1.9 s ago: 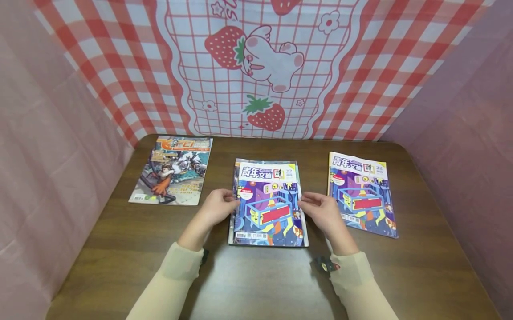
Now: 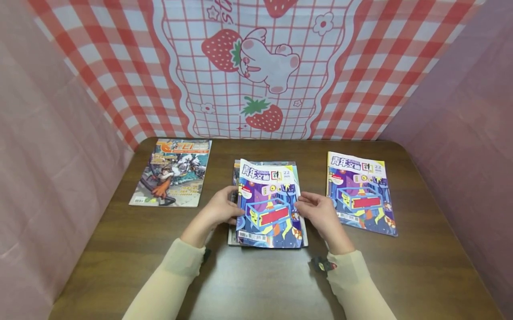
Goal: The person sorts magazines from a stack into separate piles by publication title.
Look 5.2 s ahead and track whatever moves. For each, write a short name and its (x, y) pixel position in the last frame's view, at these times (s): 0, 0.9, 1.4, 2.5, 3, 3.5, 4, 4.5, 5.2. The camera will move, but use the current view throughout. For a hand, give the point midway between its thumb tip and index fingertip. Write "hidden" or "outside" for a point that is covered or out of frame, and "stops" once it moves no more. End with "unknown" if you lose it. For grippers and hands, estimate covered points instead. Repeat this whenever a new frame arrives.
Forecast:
purple illustrated magazine: (269, 204) (268, 201) (270, 195) (290, 191) (300, 193) (311, 192) (321, 193) (332, 193) (342, 193)
left hand: (247, 200) (247, 197) (247, 191) (266, 187) (275, 189) (286, 187) (297, 187) (308, 185) (317, 183)
right hand: (302, 197) (301, 198) (301, 199) (323, 196) (333, 198) (343, 198) (353, 199) (364, 200) (373, 200)

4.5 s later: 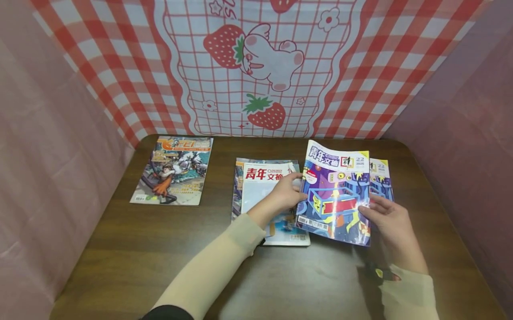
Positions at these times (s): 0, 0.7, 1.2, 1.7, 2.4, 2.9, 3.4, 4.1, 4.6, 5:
purple illustrated magazine: (335, 193) (345, 193) (350, 191) (356, 193) (364, 191) (364, 193) (364, 193) (361, 195) stops
left hand: (311, 185) (319, 183) (324, 181) (330, 180) (336, 179) (337, 183) (335, 188) (328, 190) (326, 182) (318, 176)
right hand: (367, 200) (377, 200) (384, 200) (388, 200) (397, 198) unknown

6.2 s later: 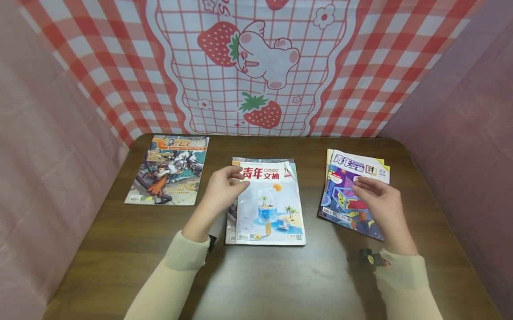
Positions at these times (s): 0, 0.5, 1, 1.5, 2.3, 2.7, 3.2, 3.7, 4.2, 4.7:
left hand: (251, 176) (243, 190) (243, 195) (242, 200) (243, 203) (242, 206) (244, 208) (245, 208) (247, 211) (250, 210)
right hand: (358, 182) (340, 182) (328, 181) (317, 175) (310, 171) (306, 171) (299, 171) stops

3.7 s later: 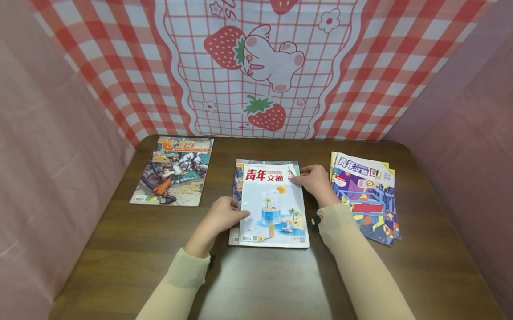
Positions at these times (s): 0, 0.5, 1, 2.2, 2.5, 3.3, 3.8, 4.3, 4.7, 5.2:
white magazine with red title: (273, 204) (273, 204) (274, 204) (275, 205) (274, 205) (271, 205) (263, 206) (256, 208) (250, 209) (241, 213)
left hand: (248, 210) (251, 212) (253, 212) (252, 216) (252, 215) (247, 216) (238, 217) (229, 221) (224, 223) (214, 228)
right hand: (301, 174) (302, 176) (303, 175) (303, 175) (303, 174) (302, 174) (297, 173) (292, 174) (287, 175) (278, 176)

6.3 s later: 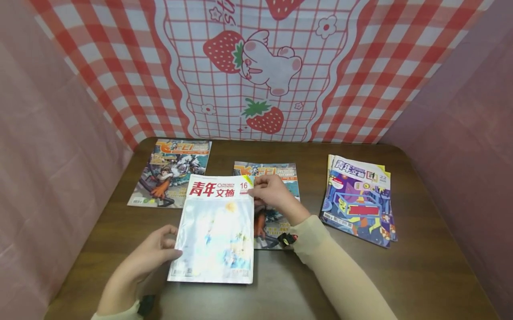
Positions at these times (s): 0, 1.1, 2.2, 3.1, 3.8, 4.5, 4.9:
white magazine with red title: (215, 228) (185, 244) (177, 256) stops
left hand: (189, 244) (157, 262) (149, 275) (160, 242) (190, 207) (213, 189) (221, 186)
right hand: (254, 188) (227, 202) (220, 210) (224, 206) (241, 190) (273, 179) (292, 177)

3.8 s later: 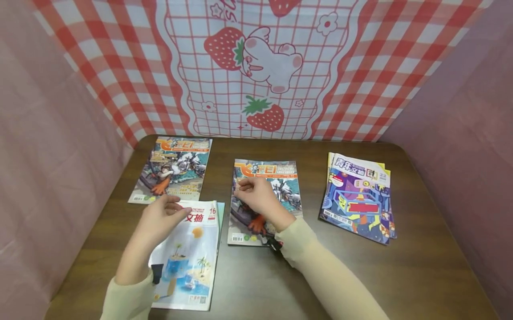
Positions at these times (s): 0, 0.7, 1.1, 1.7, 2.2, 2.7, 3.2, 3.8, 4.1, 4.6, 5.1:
left hand: (191, 204) (214, 186) (221, 183) (225, 182) (229, 183) (231, 185) (235, 186) (237, 188) (238, 193) stops
right hand: (241, 188) (273, 177) (292, 175) (307, 178) (309, 179) (310, 181) (308, 183) (305, 188) (303, 191) (302, 196) (301, 196)

